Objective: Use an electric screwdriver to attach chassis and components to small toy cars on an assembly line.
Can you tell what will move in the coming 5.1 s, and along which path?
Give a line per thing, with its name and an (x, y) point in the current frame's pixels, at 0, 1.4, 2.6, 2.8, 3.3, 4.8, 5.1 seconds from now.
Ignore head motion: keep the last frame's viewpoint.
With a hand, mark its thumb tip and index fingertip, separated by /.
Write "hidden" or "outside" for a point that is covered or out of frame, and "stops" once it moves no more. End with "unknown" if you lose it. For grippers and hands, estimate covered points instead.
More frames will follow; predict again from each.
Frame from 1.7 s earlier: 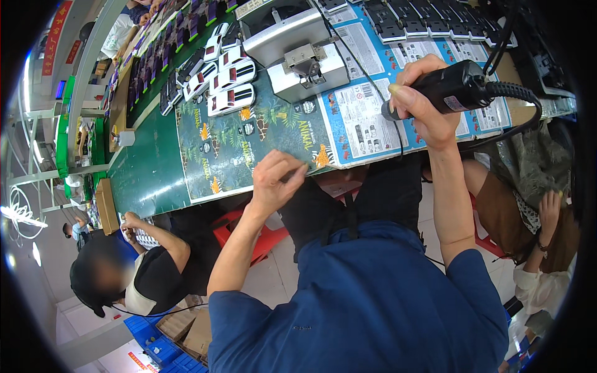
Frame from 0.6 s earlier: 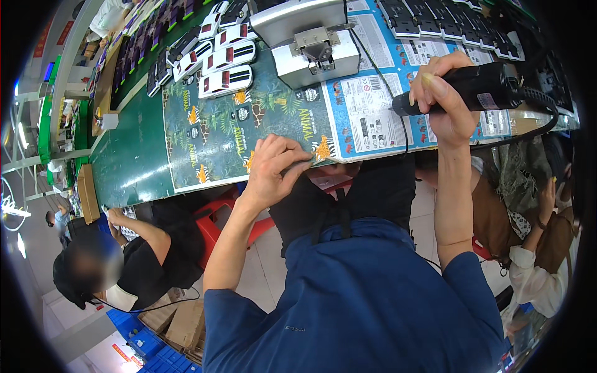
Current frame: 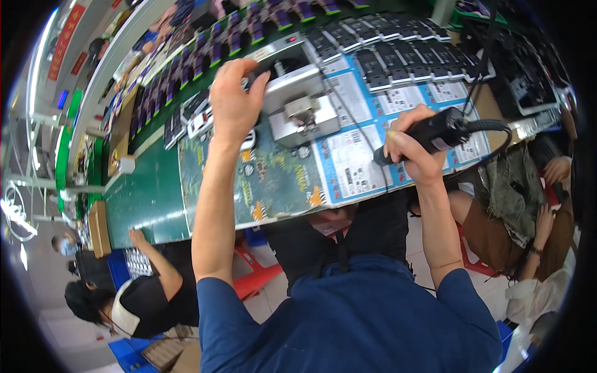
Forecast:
black electric screwdriver: (424, 136) (355, 84) (269, 160) (271, 162) (275, 160) (309, 155) (269, 192)
white toy car with black chassis: (254, 76) (278, 202) (286, 201) (286, 201) (289, 202) (266, 182) (267, 182)
left hand: (263, 76)/(255, 68) (264, 182)/(268, 180) (283, 185)/(286, 176) (283, 185)/(285, 177) (290, 186)/(291, 177) (272, 181)/(262, 165) (274, 182)/(263, 165)
right hand: (391, 138)/(401, 132) (327, 67)/(327, 60) (237, 163)/(250, 155) (235, 168)/(247, 160) (232, 180)/(247, 176) (316, 128)/(315, 137) (248, 182)/(250, 179)

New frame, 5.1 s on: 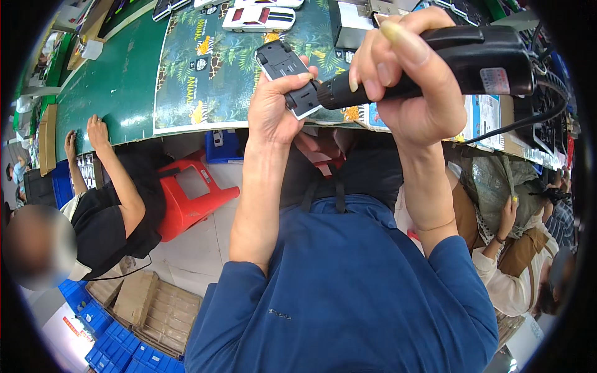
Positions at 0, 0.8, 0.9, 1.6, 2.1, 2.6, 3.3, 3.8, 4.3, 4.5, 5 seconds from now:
black electric screwdriver: (434, 67) outside outside outside (406, 52) (391, 51) (372, 53) (420, 76) (463, 89) (470, 93) (506, 115)
white toy car with black chassis: (290, 78) (284, 71) (280, 68) (286, 72) (283, 76) (279, 70) (275, 68) (233, 57) (93, 102) (76, 107) (76, 107)
left hand: (304, 79)/(290, 58) (291, 78)/(285, 56) (303, 74)/(299, 59) (299, 78)/(287, 52) (305, 75)/(294, 53) (307, 75)/(299, 54) (290, 57)/(305, 54) (273, 35)/(293, 42) (155, 102)/(120, 75) (238, 92)/(225, 74) (453, 30)/(426, 16)

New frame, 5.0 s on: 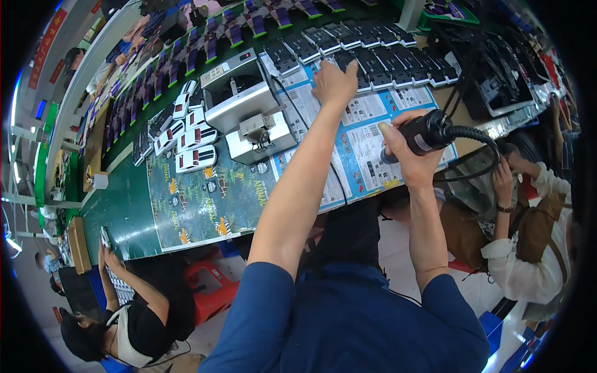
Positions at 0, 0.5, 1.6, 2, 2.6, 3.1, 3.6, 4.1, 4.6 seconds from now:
black electric screwdriver: (417, 136) (424, 143) (198, 177) (202, 186) (228, 185) (256, 122) (233, 142) (218, 220) (221, 220)
white toy car with black chassis: (349, 69) (309, 133) (165, 231) (163, 231) (191, 229) (172, 229) (177, 232) stops
left hand: (355, 67)/(329, 68) (361, 136)/(344, 116) (237, 191)/(236, 179) (241, 193)/(237, 182) (259, 187)/(254, 179) (241, 205)/(228, 184) (239, 200)/(227, 183) stops
right hand: (380, 130)/(394, 125) (426, 120)/(428, 118) (188, 157)/(187, 163) (185, 179)/(194, 178) (225, 175)/(233, 176) (232, 105)/(239, 96) (211, 131)/(219, 129) (201, 222)/(210, 214) (204, 228)/(214, 221)

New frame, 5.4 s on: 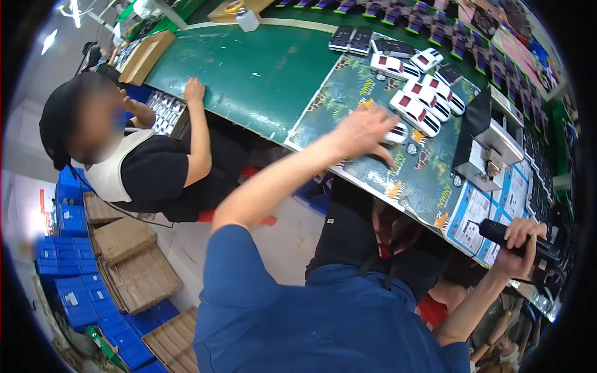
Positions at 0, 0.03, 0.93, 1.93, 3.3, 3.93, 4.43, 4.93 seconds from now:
black electric screwdriver: (518, 241) (518, 242) (533, 257) (544, 190) (515, 202) (540, 216) (540, 176) (516, 228)
white toy car with black chassis: (387, 129) (373, 124) (457, 117) stops
white toy car with black chassis: hidden hidden (543, 202) (497, 200) (488, 193) (481, 195) (486, 197) (477, 195)
left hand: (396, 165)/(398, 123) (379, 158)/(386, 116) (533, 189)/(520, 174) (437, 182)/(437, 179) (451, 199)/(449, 186) (434, 184)/(434, 169) (433, 193)/(433, 165) (436, 188)/(432, 166)
right hand: (532, 243)/(531, 236) (534, 240)/(532, 235) (528, 238)/(532, 241) (536, 162)/(536, 168) (491, 174)/(498, 179) (547, 200)/(543, 201) (527, 147)/(529, 154) (514, 214)/(511, 211)

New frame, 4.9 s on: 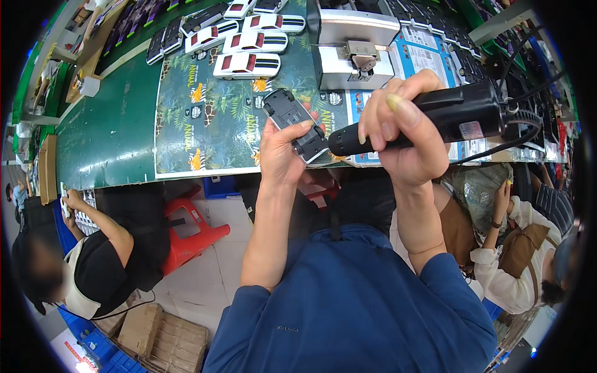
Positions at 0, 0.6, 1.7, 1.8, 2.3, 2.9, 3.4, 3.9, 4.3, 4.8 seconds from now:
black electric screwdriver: (420, 119) (399, 132) (471, 124) (476, 126) (473, 131) (475, 125) (467, 58) (416, 19) (419, 70) (414, 82)
white toy car with black chassis: (297, 126) (285, 120) (152, 122) (120, 122) (48, 178) stops
white toy car with black chassis: (463, 65) (463, 65) (463, 65) (463, 65) (463, 65) (466, 44) (303, 136) (315, 135) (321, 137) (323, 138)
left hand: (307, 125)/(293, 104) (305, 117)/(297, 100) (189, 140)/(171, 96) (166, 142)/(138, 101) (453, 58)/(437, 48) (480, 60)/(467, 38) (307, 118)/(305, 112) (315, 112)/(318, 110) (328, 117)/(329, 110) (337, 123)/(332, 112)
right hand: (400, 104)/(396, 100) (336, 135)/(357, 130) (477, 110)/(476, 112) (477, 111)/(478, 111) (447, 117)/(459, 110) (457, 108)/(465, 105) (435, 26)/(442, 30) (367, 3)/(380, 13) (373, 48)/(382, 47) (359, 66)/(373, 66)

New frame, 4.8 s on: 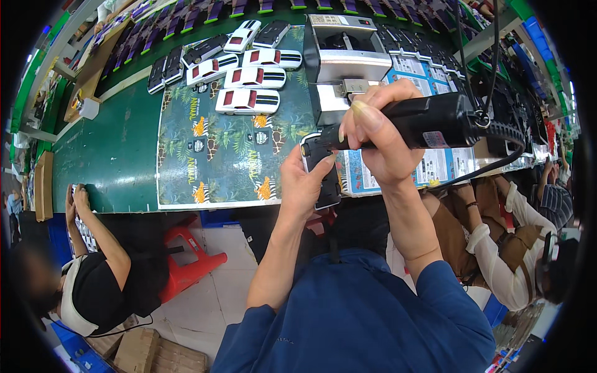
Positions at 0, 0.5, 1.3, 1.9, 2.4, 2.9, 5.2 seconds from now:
black electric screwdriver: (406, 124) (394, 126) (455, 101) (428, 110) (411, 161) (408, 167) (422, 115)
white toy car with black chassis: (321, 171) (320, 176) (311, 165) (311, 161) (310, 161) (308, 159) hidden
left hand: (334, 157)/(329, 146) (332, 163)/(326, 150) (316, 153)/(311, 138) (322, 160)/(311, 139) (322, 160)/(311, 138) (315, 152)/(312, 138) unknown
right hand: (358, 112)/(370, 111) (338, 125)/(356, 123) (444, 73)/(444, 66) (400, 88)/(401, 93) (368, 156)/(381, 157) (351, 170)/(371, 166) (312, 198)/(323, 193)

